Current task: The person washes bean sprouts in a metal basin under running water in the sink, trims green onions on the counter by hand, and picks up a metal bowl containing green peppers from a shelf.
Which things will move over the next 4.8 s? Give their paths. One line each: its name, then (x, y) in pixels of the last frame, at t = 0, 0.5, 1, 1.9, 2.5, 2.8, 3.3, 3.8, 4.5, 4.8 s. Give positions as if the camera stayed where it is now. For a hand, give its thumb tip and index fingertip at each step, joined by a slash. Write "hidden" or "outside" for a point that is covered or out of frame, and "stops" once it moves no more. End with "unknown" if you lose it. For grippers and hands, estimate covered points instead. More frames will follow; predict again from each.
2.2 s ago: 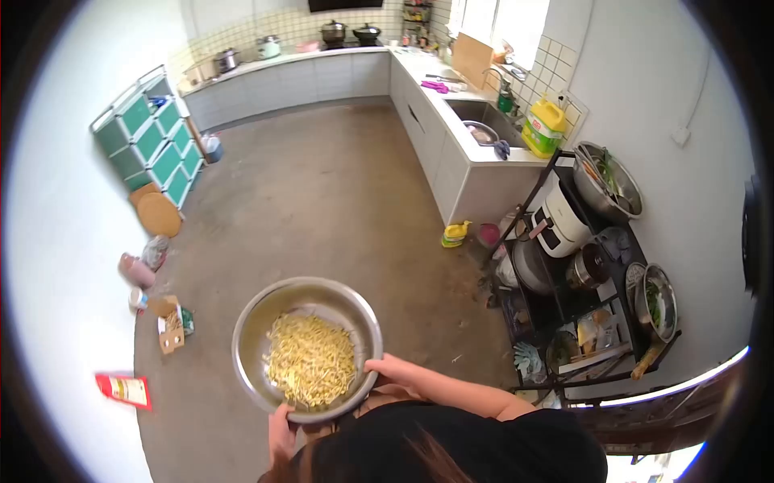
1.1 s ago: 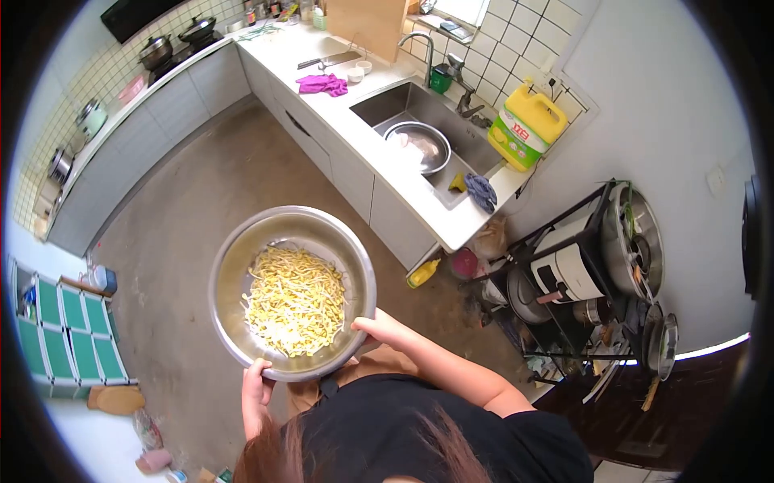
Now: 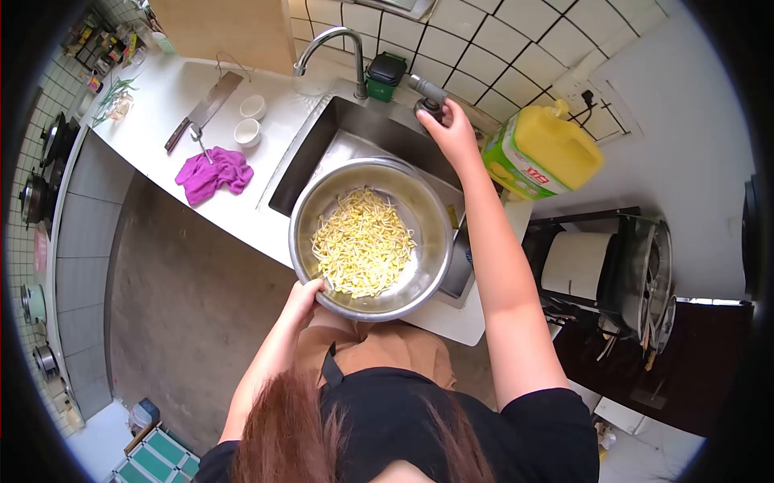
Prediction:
large steel basin: (371, 239) (376, 226) (379, 224) (380, 222) (373, 236) (362, 251) stops
yellow bean sprouts: (363, 245) (366, 222) (368, 215) (366, 217) (356, 234) (348, 250) (352, 247) (357, 249) stops
swivel faucet with spray head: (431, 101) (435, 109) (428, 130) (436, 131) (433, 122) stops
left hand: (323, 283)/(328, 281) (322, 259)/(327, 258) (323, 251)/(327, 254) (322, 251)/(324, 251) (313, 264)/(316, 265) (295, 277)/(300, 272) (317, 263)/(326, 231) (341, 234)/(335, 224) (347, 219)/(347, 231) (340, 213)/(337, 210)
right hand: (421, 113)/(440, 103) (418, 113)/(422, 115) (429, 136)/(423, 142) (461, 155)/(461, 140) (347, 241)/(363, 212) (354, 240)/(358, 224) (357, 244)/(373, 218) (367, 239)/(368, 230) (378, 226)/(387, 212) (348, 232)/(366, 210)

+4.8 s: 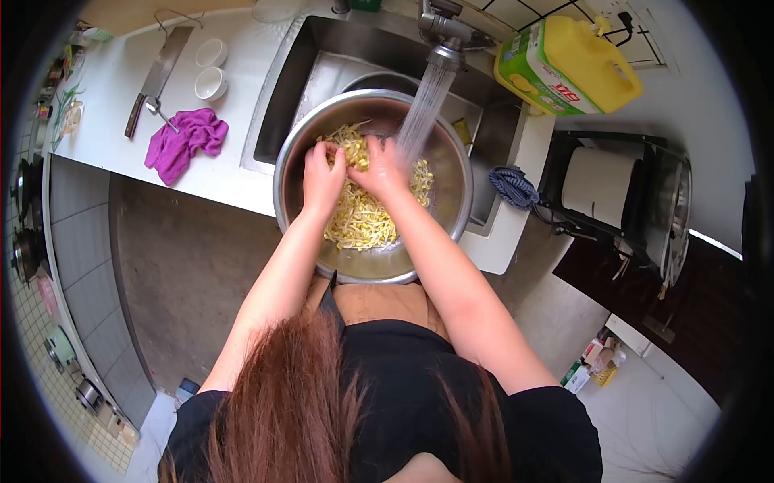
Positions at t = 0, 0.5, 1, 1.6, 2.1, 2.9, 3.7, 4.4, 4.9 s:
left hand: (341, 151)/(336, 147) (376, 197)/(369, 182) (355, 212)/(365, 184) (347, 163)/(351, 146) (349, 158)/(342, 134) (388, 233)/(399, 197) (356, 170)/(351, 146) (375, 199)/(371, 161) (379, 207)/(382, 175)
right hand: (354, 171)/(370, 141) (400, 170)/(392, 154) (383, 223)/(381, 176) (386, 178)/(391, 148) (355, 207)/(355, 166) (424, 180)/(421, 166) (369, 215)/(376, 178) (420, 175)/(400, 154) (436, 140)/(421, 129)

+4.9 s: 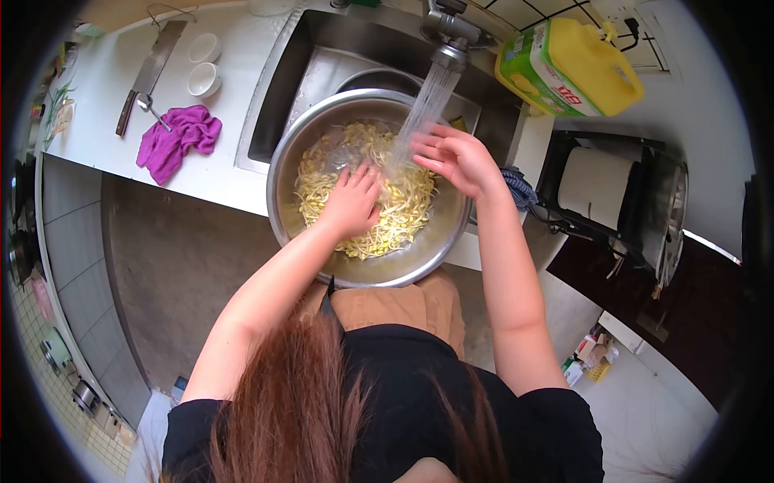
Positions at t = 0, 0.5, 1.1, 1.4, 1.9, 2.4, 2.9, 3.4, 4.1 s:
large steel basin: (369, 188) (369, 188) (367, 190) (357, 191) (279, 176) (246, 172) stops
yellow bean sprouts: (370, 196) (374, 197) (369, 190) (359, 191) (269, 178) (224, 174) (222, 183) (218, 183) (239, 184)
left hand: (376, 208)/(380, 175) (368, 200)/(378, 178) (332, 176)/(334, 162) (307, 171)/(307, 159) (224, 154)/(228, 143) (193, 188)/(186, 163) (189, 204)/(185, 182) (195, 190)/(189, 170) (225, 162)/(244, 164)
right hand: (438, 140)/(422, 129) (473, 68)/(473, 58) (452, 91)/(452, 90) (436, 180)/(438, 170) (352, 168)/(355, 159) (318, 165)/(337, 148) (220, 163)/(223, 129) (209, 175)/(204, 160) (236, 162)/(261, 151)

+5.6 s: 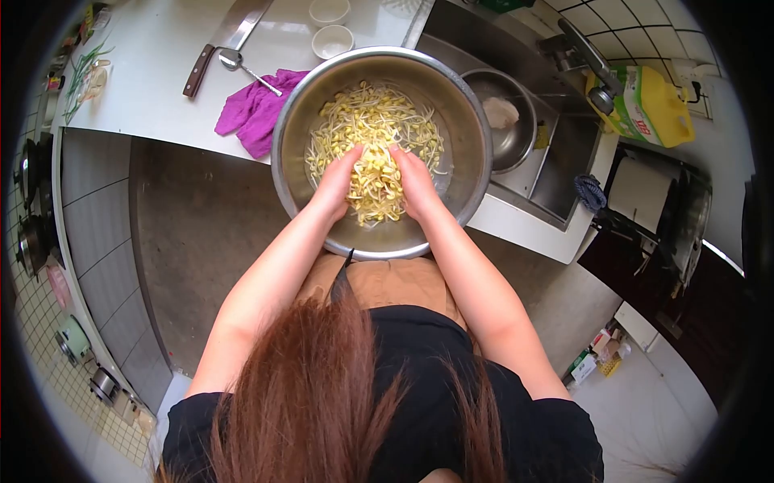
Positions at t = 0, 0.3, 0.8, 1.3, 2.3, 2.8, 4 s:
left hand: (363, 151)/(373, 150) (337, 164)/(352, 142) (360, 109)/(363, 116) (354, 140)/(364, 132) (357, 143)/(372, 150) (354, 138)/(347, 104) (350, 120)/(350, 107)
right hand: (391, 149)/(380, 152) (410, 159)/(403, 136) (364, 123)/(386, 106) (393, 156)/(380, 137) (377, 154)/(370, 153) (395, 159)/(393, 135) (412, 143)/(387, 128)

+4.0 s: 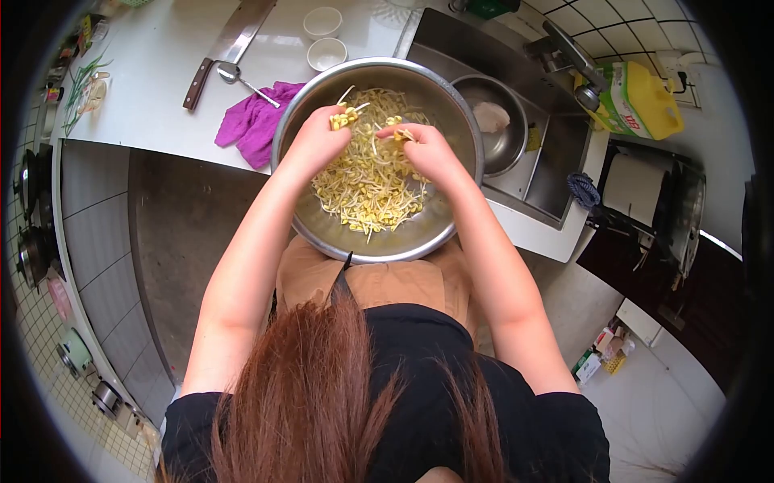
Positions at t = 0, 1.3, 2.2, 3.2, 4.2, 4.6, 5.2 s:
left hand: (346, 128)/(346, 116) (353, 133)/(360, 130) (373, 173)/(343, 161) (338, 160)/(343, 130) (327, 166)/(332, 159) (333, 168)/(329, 167) (318, 167)/(316, 161)
right hand: (406, 148)/(381, 135) (399, 154)/(383, 124) (379, 167)/(390, 163) (408, 166)/(393, 140) (388, 178)/(389, 171) (384, 174)/(387, 173) (394, 151)/(397, 144)

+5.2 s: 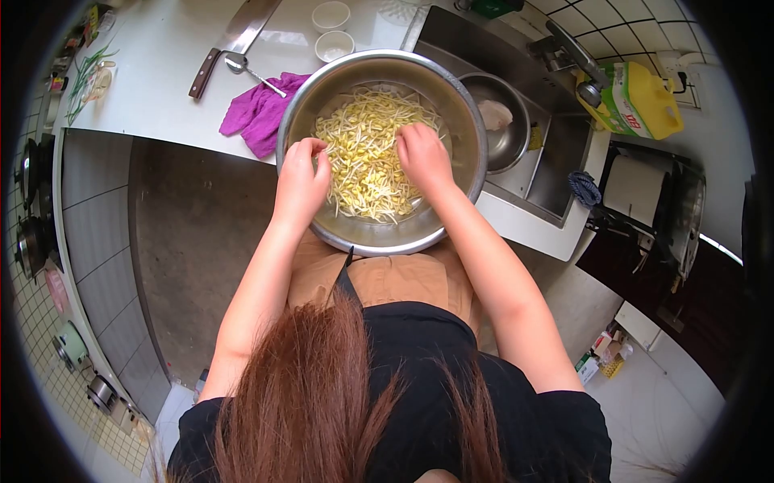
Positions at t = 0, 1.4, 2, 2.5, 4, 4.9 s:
left hand: (323, 155)/(322, 150) (376, 159)/(349, 157) (355, 142)/(358, 138) (346, 155)/(344, 139) (338, 138)/(334, 144) (297, 155)/(297, 149)
right hand: (399, 142)/(403, 136) (382, 174)/(403, 140) (392, 164)/(387, 138) (387, 134)/(390, 100) (395, 161)/(392, 131) (475, 167)/(486, 154)

